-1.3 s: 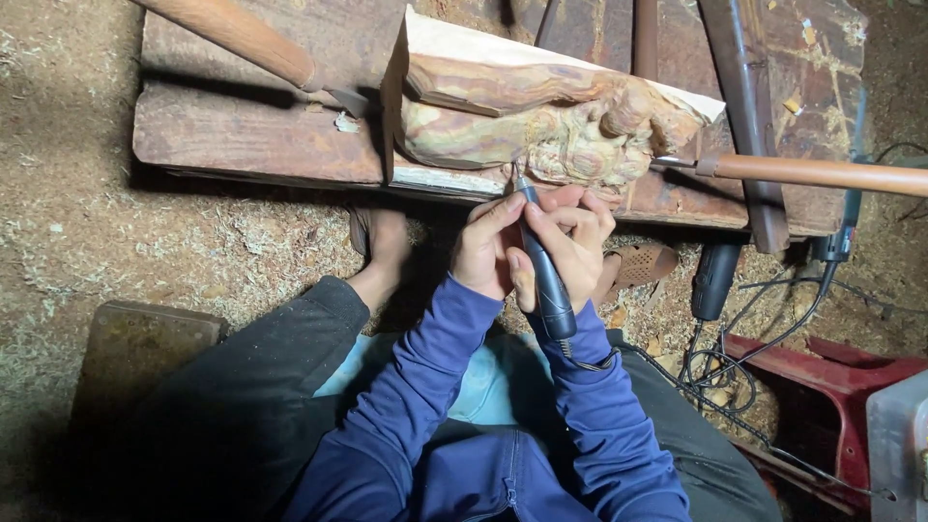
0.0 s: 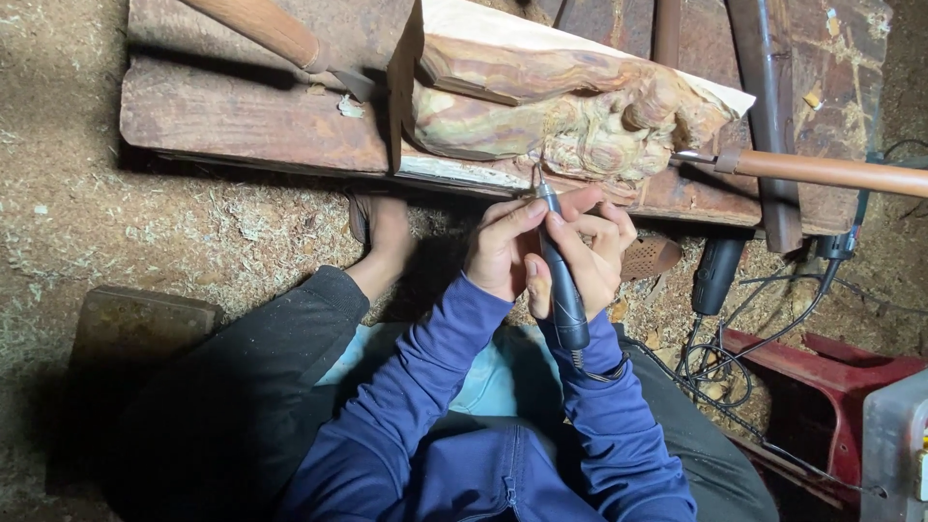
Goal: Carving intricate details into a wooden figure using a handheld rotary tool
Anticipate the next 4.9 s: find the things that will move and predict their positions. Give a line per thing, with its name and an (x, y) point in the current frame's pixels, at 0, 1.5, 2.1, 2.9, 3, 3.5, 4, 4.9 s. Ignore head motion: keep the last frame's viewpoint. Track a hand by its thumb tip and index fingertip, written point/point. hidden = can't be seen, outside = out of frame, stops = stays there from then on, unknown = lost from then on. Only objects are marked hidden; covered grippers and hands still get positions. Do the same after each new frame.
dark handheld rotary tool: (561, 277) (557, 276) (556, 268) (563, 272) (563, 273) (562, 274) (568, 276) (600, 292)
left hand: (567, 198)/(573, 213) (558, 185)/(566, 201) (570, 184)/(574, 210) (549, 202)/(575, 217) (552, 203)/(576, 217) (553, 199)/(572, 216) (556, 201)/(579, 212) (587, 211)/(609, 219)
right hand: (523, 262)/(546, 217) (521, 262)/(536, 217) (521, 248)/(543, 202) (532, 260)/(556, 215) (530, 261)/(554, 216) (527, 255)/(549, 213) (535, 256)/(557, 214) (573, 283)/(600, 234)

